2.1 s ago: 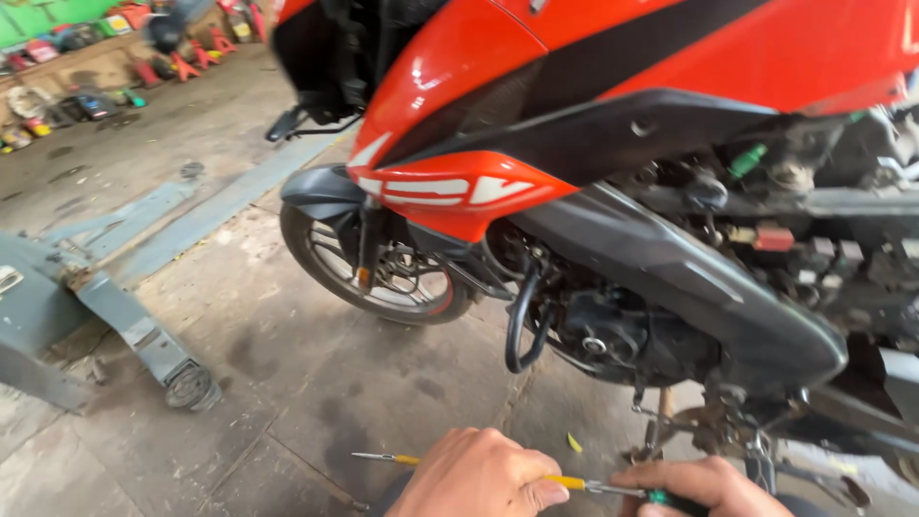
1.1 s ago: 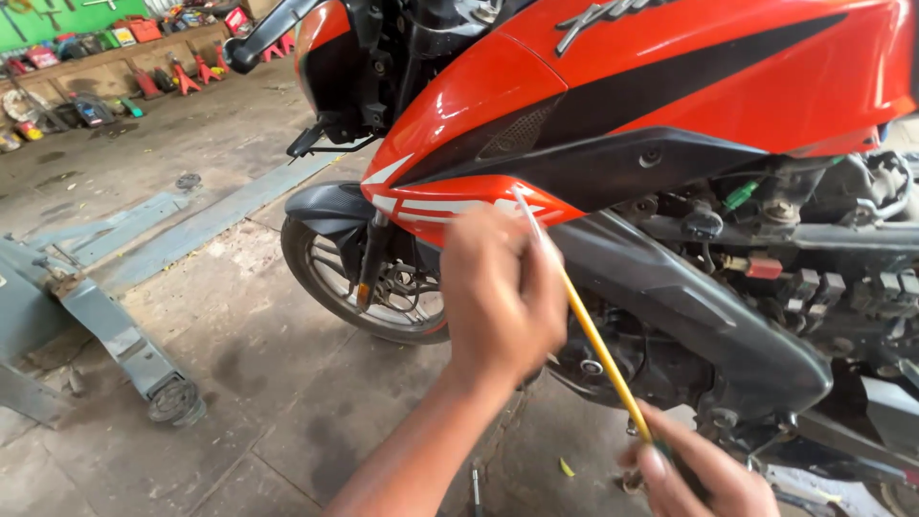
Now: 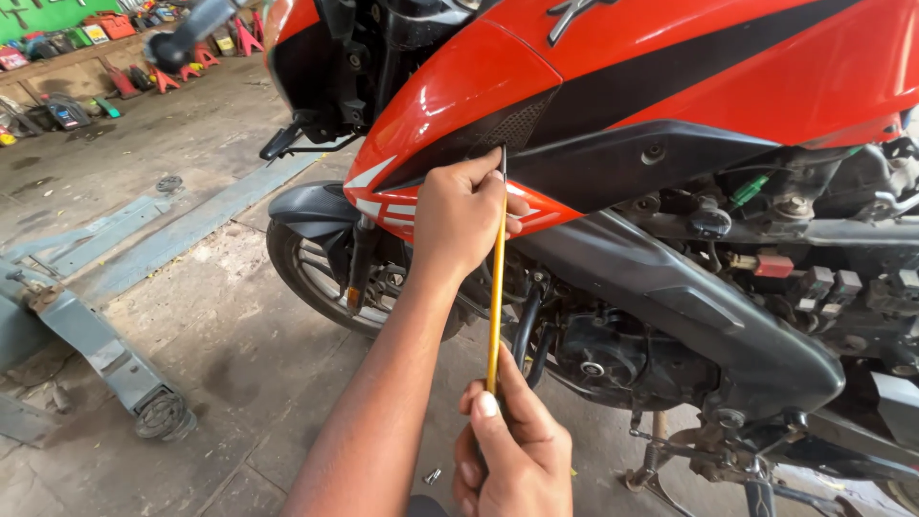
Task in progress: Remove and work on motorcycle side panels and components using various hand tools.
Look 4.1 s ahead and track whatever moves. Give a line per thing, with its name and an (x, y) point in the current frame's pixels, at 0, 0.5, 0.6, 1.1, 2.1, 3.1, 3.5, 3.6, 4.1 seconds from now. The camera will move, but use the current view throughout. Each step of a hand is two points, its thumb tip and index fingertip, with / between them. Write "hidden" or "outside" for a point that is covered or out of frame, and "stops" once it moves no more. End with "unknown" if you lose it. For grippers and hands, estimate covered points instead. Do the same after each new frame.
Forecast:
yellow screwdriver with green handle: (495, 323) (577, 289) (546, 298) (495, 327) (533, 315) (531, 294) (521, 308) (511, 310) (479, 322)
left hand: (499, 168)/(507, 145) (501, 177)/(481, 145) (497, 176)/(485, 145) (492, 177)/(498, 146) (510, 190)/(486, 154) (498, 179)/(473, 146) (501, 187)/(470, 147) (499, 185)/(470, 145) (515, 194)/(493, 147)
right hand: (481, 393)/(497, 345) (598, 343)/(582, 304) (568, 367)/(558, 328) (486, 402)/(500, 353) (553, 386)/(549, 347) (545, 371)/(550, 324) (524, 384)/(536, 342) (511, 387)/(525, 343) (459, 370)/(489, 335)

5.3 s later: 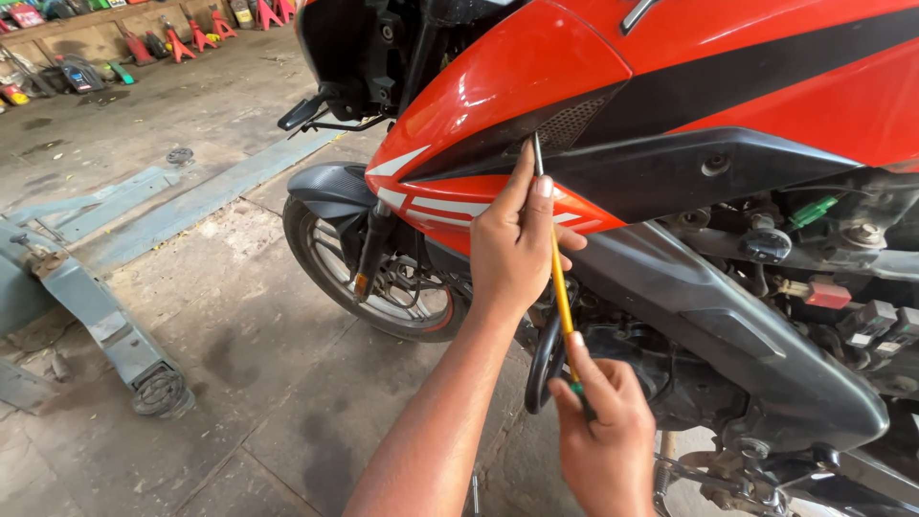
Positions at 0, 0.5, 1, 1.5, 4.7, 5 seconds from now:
yellow screwdriver with green handle: (563, 304) (569, 348) (439, 294) (390, 98) hidden outside
small dark bolt cap: hidden hidden hidden hidden (491, 180) (386, 394)
left hand: (550, 184)/(538, 139) (548, 172)/(541, 140) (533, 141)/(537, 168) (550, 146)/(536, 132) (492, 183)/(489, 186) (389, 393)/(380, 393)
right hand: (555, 388)/(574, 336) (612, 414)/(587, 351) (434, 315)/(468, 254) (317, 43)/(273, 36) unknown

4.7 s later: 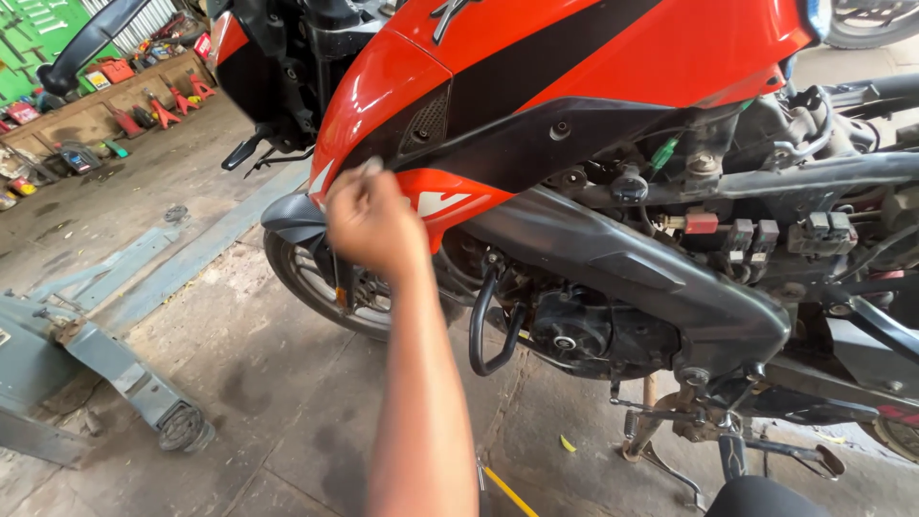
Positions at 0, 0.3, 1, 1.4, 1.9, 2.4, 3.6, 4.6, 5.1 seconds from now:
yellow screwdriver with green handle: hidden (471, 431) (448, 498) (548, 492) stops
T-handle socket driver with black grip: hidden hidden outside outside (446, 462) (439, 281) (482, 186) (445, 210) (434, 235)
small dark bolt cap: (372, 168) (363, 391) outside outside hidden hidden hidden hidden hidden
left hand: (376, 170)/(374, 174) (369, 389)/(360, 392) outside outside (396, 466)/(410, 462) (456, 294)/(429, 261) (489, 182)/(457, 173) (437, 263)/(403, 280) (435, 270)/(433, 229)

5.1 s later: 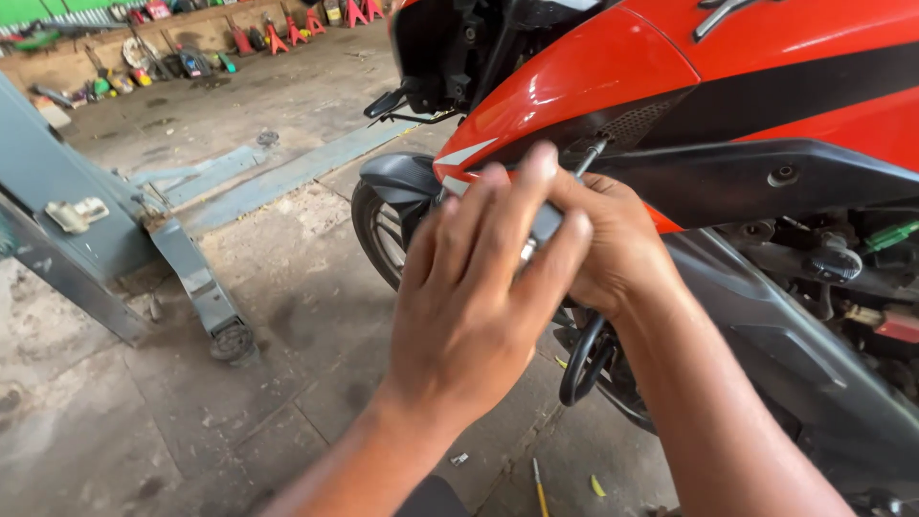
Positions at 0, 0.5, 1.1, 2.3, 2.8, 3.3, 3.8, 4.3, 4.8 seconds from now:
T-handle socket driver with black grip: (547, 218) (548, 205) (558, 203) (582, 213) (554, 221) (593, 211) (578, 240) (557, 244) (557, 234)
left hand: (550, 253)/(568, 212) (570, 267)/(561, 285) (587, 250)/(559, 275) (566, 264)/(535, 254) (643, 355)/(648, 324) (533, 218)/(546, 246) (617, 223)/(527, 248) (591, 262)/(546, 245) (627, 249)/(578, 248)
right hand: (550, 158)/(523, 175) (566, 176)/(541, 157) (575, 154)/(538, 154) (598, 146)/(551, 174) (579, 180)/(552, 185) (628, 192)/(575, 155) (600, 145)/(569, 195) (613, 150)/(560, 192) (605, 158)/(590, 182)

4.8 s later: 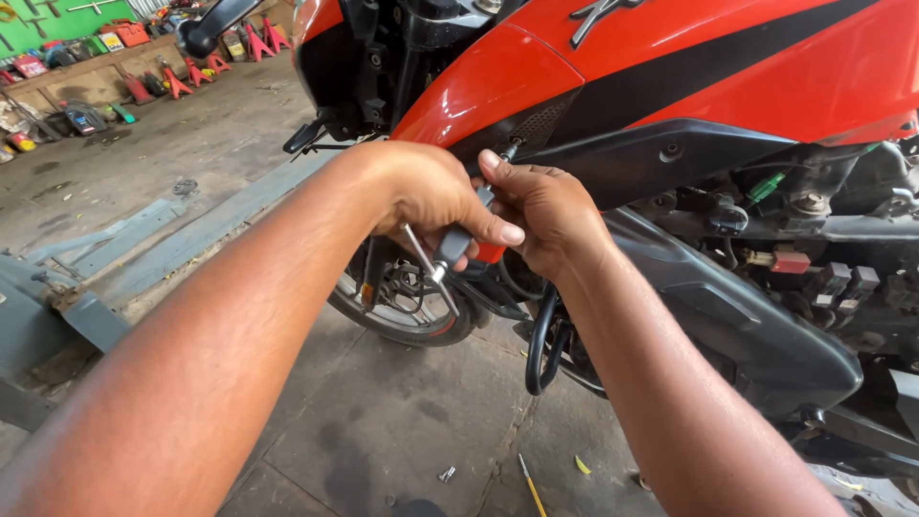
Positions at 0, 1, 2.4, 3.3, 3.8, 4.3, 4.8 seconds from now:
T-handle socket driver with black grip: (459, 236) (467, 232) (487, 241) (487, 213) (487, 205) (501, 216) (483, 221)
left hand: (520, 238)/(481, 245) (494, 202)/(486, 229) (533, 235)/(500, 224) (518, 176)/(514, 187) (515, 178)/(511, 192) (507, 176)/(511, 194) (505, 180)/(497, 199)
right hand: (491, 155)/(483, 180) (510, 160)/(493, 164) (516, 157)/(509, 170) (513, 157)/(488, 164) (522, 147)/(510, 168) (519, 149)/(509, 168) (517, 151)/(511, 154)

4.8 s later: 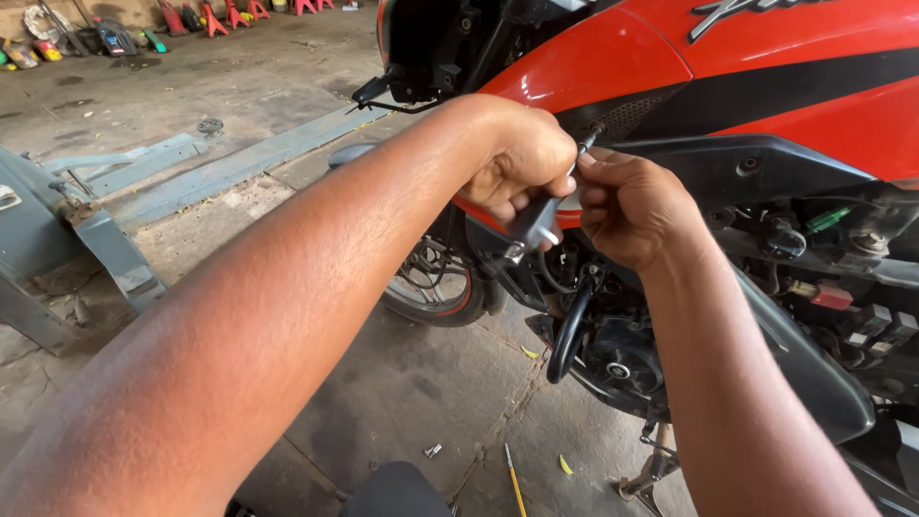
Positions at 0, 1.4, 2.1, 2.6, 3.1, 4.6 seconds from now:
T-handle socket driver with black grip: (538, 215) (522, 225) (523, 226) (515, 219) (512, 215) (506, 225)
left hand: (575, 179)/(557, 196) (577, 234)/(550, 236) (581, 233)/(554, 232) (572, 220)/(542, 230) (572, 213)/(537, 218) (553, 209)/(538, 222)
right hand: (585, 152)/(580, 154) (577, 160)/(566, 165) (579, 151)/(561, 156) (579, 158)/(561, 154) (566, 164)/(548, 160) (558, 176)/(577, 155)

